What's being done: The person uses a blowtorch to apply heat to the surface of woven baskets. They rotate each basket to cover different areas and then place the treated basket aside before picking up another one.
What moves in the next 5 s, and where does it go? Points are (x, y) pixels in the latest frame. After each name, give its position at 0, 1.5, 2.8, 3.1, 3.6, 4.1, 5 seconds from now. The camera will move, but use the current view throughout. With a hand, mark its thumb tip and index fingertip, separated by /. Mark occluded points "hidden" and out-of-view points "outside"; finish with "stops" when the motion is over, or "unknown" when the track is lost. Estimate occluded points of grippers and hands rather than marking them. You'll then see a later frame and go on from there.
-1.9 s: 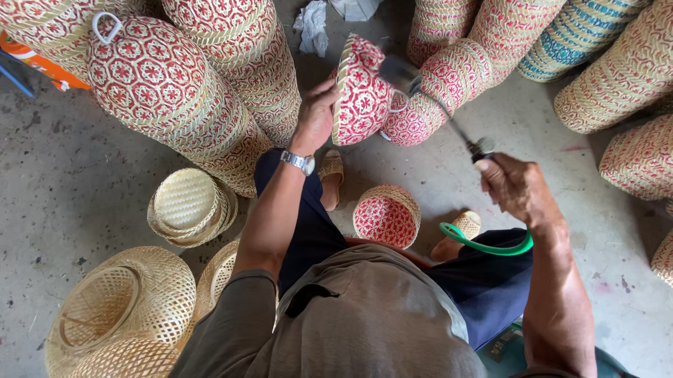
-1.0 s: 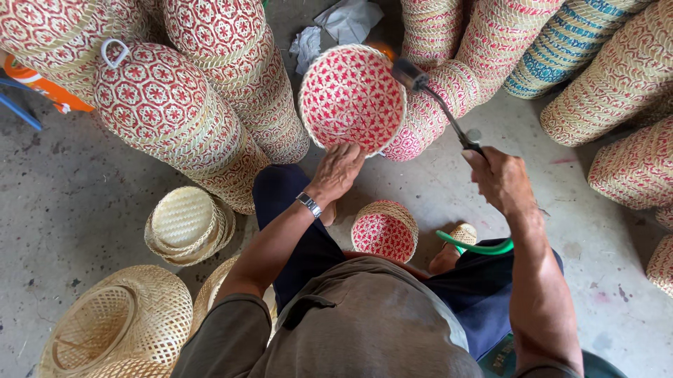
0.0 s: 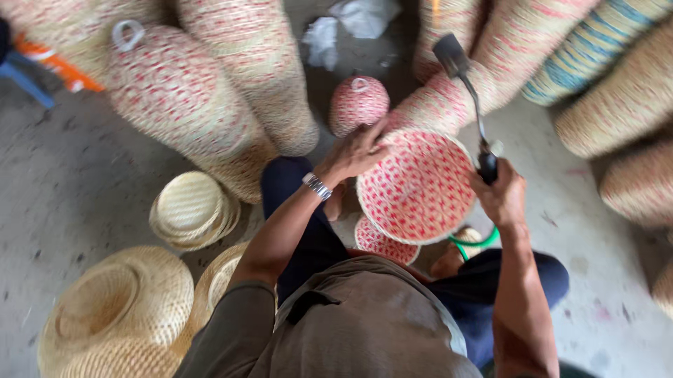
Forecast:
gas blowtorch with green hose: (481, 126) (416, 168) (455, 155) (443, 141) (419, 168) (478, 161) (504, 153)
red patterned woven dome basket: (416, 186) (317, 76) (353, 97) (372, 107) (386, 112) (361, 105) (364, 160)
left hand: (389, 152)/(381, 121) (309, 123)/(297, 118) (323, 130)/(313, 118) (335, 135)/(332, 124) (341, 129)/(338, 121) (318, 89)/(323, 86) (347, 184)/(336, 177)
right hand: (470, 174)/(488, 173) (429, 202)/(437, 200) (464, 192)/(470, 200) (451, 181)/(460, 187) (435, 198)/(443, 198) (493, 195)/(491, 216) (509, 179)/(504, 196)

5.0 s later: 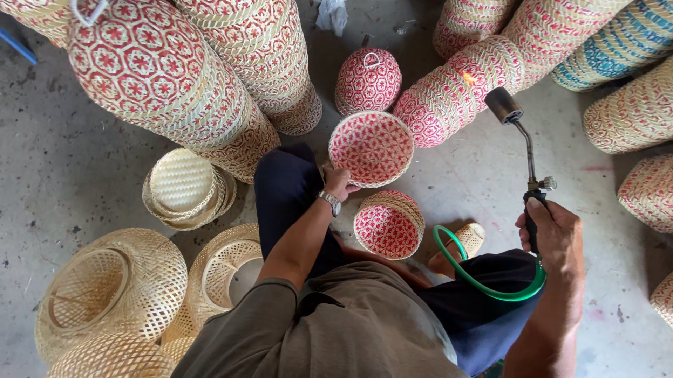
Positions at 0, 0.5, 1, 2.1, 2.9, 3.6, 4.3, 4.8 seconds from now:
gas blowtorch with green hose: (531, 168) (529, 151) (530, 140) (520, 147) (542, 180) (485, 174) (513, 215) (511, 234)
red patterned woven dome basket: (371, 149) outside (385, 67) stops
red patterned woven dome basket: (387, 229) (387, 229) (387, 229) (403, 210) (406, 156) (415, 199) (419, 202) (402, 145)
left hand: (351, 170)/(340, 161) (327, 37)/outside (359, 123)/(365, 112) (382, 206)/(372, 210) (365, 160)/(362, 163) (423, 215)/(429, 198) (417, 194)/(415, 194) (379, 149)/(379, 133)
right hand: (532, 200)/(522, 216) (528, 187)/(515, 195) (525, 176)/(514, 185) (505, 188)/(504, 199) (509, 208)/(509, 209) (460, 205)/(466, 216) (492, 229)/(490, 237) (517, 210)/(503, 224)

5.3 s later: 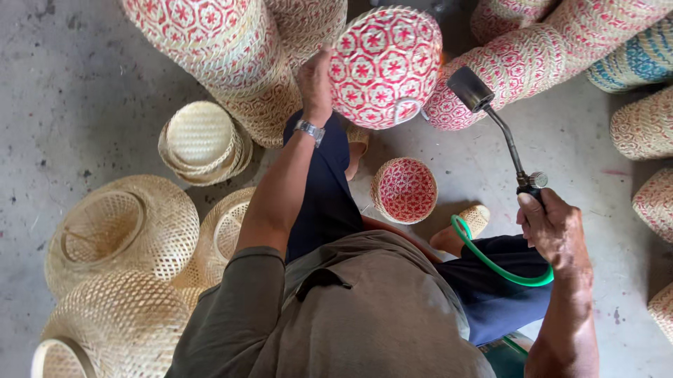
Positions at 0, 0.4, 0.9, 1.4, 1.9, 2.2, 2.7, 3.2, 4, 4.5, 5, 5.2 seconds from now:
gas blowtorch with green hose: (515, 160) (508, 170) (499, 177) (514, 176) (523, 166) (532, 162) (531, 139) (558, 127) (532, 150) (536, 155) (551, 147) (535, 144)
red patterned woven dome basket: (385, 68) (375, 75) (384, 54) (389, 45) (391, 38) (396, 62) (411, 77) (421, 95) (434, 62) (419, 18) (427, 54) (427, 60)
left hand: (326, 49)/(335, 66) (308, 42)/(330, 50) (315, 46)/(338, 37) (318, 35)/(343, 27) (315, 17)/(338, 9) (334, 20)/(343, 24) (387, 52)/(385, 64) (394, 82)/(399, 82) (402, 59)/(405, 58) (370, 35)/(372, 40) (387, 37)/(402, 30) (406, 66)/(414, 60)
right hand: (523, 197)/(523, 217) (521, 204)/(520, 223) (512, 211)/(512, 230) (524, 211)/(518, 232) (530, 199)/(526, 222) (541, 198)/(539, 224) (545, 172)/(547, 186) (572, 159)/(576, 188) (544, 193)/(547, 211) (547, 196)/(544, 221) (555, 187)/(551, 211) (545, 187)/(546, 210)

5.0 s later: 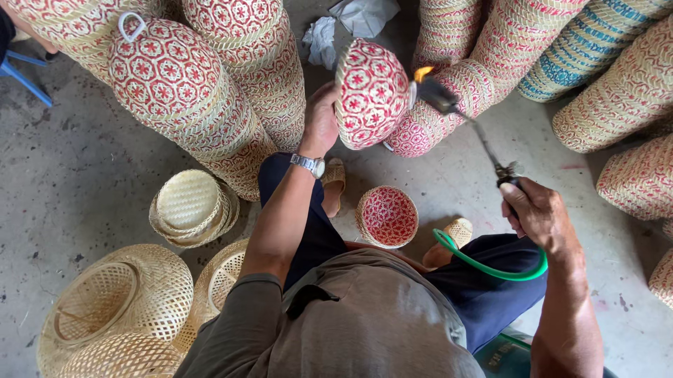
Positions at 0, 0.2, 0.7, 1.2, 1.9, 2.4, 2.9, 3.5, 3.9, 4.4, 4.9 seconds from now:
gas blowtorch with green hose: (490, 153) (477, 153) (487, 165) (510, 149) (496, 128) (475, 109) (507, 108) (481, 135) (414, 176) (419, 180) (432, 167)
red patterned woven dome basket: (371, 94) (373, 100) (356, 79) (377, 115) (363, 89) (384, 107) (435, 151) (407, 159) (391, 125) (359, 99) (357, 97)
left hand: (335, 87)/(346, 80) (356, 107)/(363, 102) (296, 88)/(303, 77) (336, 105)/(344, 87) (369, 147)/(377, 140) (389, 167)/(399, 157) (417, 161)/(402, 125) (360, 159)/(363, 157) (351, 150)/(352, 142) (335, 140)/(322, 128) (340, 144)/(326, 133)
right hand: (502, 186)/(507, 209) (494, 188)/(502, 209) (505, 195)/(510, 218) (527, 177)/(529, 200) (510, 161)/(516, 178) (467, 145)/(477, 155) (478, 151)/(491, 157) (480, 172)/(483, 181) (430, 201)/(440, 199) (438, 211)/(448, 207) (437, 204)/(446, 204)

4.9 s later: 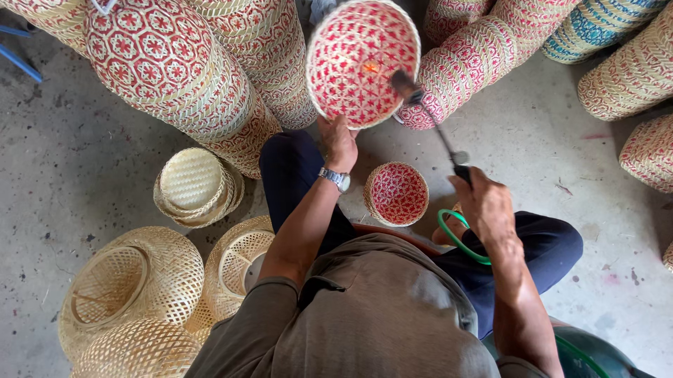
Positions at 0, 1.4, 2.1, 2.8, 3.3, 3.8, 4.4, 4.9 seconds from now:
gas blowtorch with green hose: (446, 142) (505, 150) (491, 125) (538, 134) (545, 110) (538, 104) (541, 109) (547, 103)
red patterned woven dome basket: (363, 64) (390, 66) (418, 99) (362, 109) (369, 1) (366, 30) (368, 51) (368, 51)
red patterned woven dome basket: (396, 194) (396, 194) (396, 194) (396, 194) (396, 194) (396, 194) (396, 194) (380, 205)
left hand: (346, 118)/(330, 105) (344, 84)/(345, 75) (372, 102)/(372, 103) (346, 132)/(340, 119) (345, 25)/outside (376, 68)/(378, 28) (412, 210)/(415, 185) (375, 206)/(382, 197)
right hand: (450, 182)/(461, 182) (509, 195)/(512, 213) (489, 167)/(494, 172) (532, 165)/(524, 182) (538, 148)/(527, 153) (532, 139)/(521, 143) (533, 141)/(522, 148) (537, 140)/(526, 152)

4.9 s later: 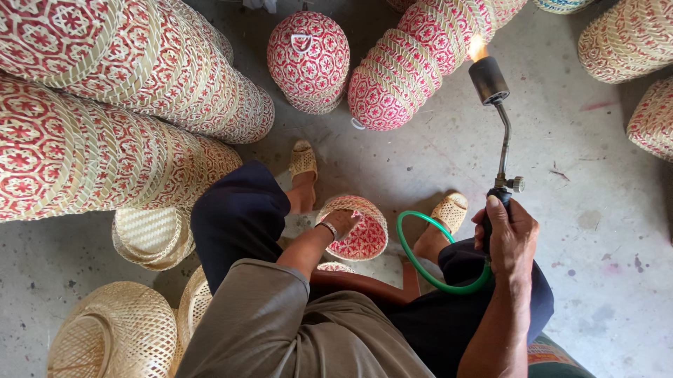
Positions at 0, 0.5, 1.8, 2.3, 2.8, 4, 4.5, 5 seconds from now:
gas blowtorch with green hose: (504, 152) (505, 157) (485, 211) (518, 170) (489, 155) hidden hidden hidden
red patterned woven dome basket: (353, 228) (358, 172) (356, 228) stops
left hand: (348, 229)/(357, 217) (351, 174)/(337, 150) (263, 284)/(266, 264) (327, 208)/(329, 213) (334, 203)/(333, 205) outside outside outside
right hand: (492, 199)/(481, 210) (494, 197)/(485, 214) (482, 188)/(476, 200) (474, 222)/(470, 231) (457, 219)/(453, 225) unknown

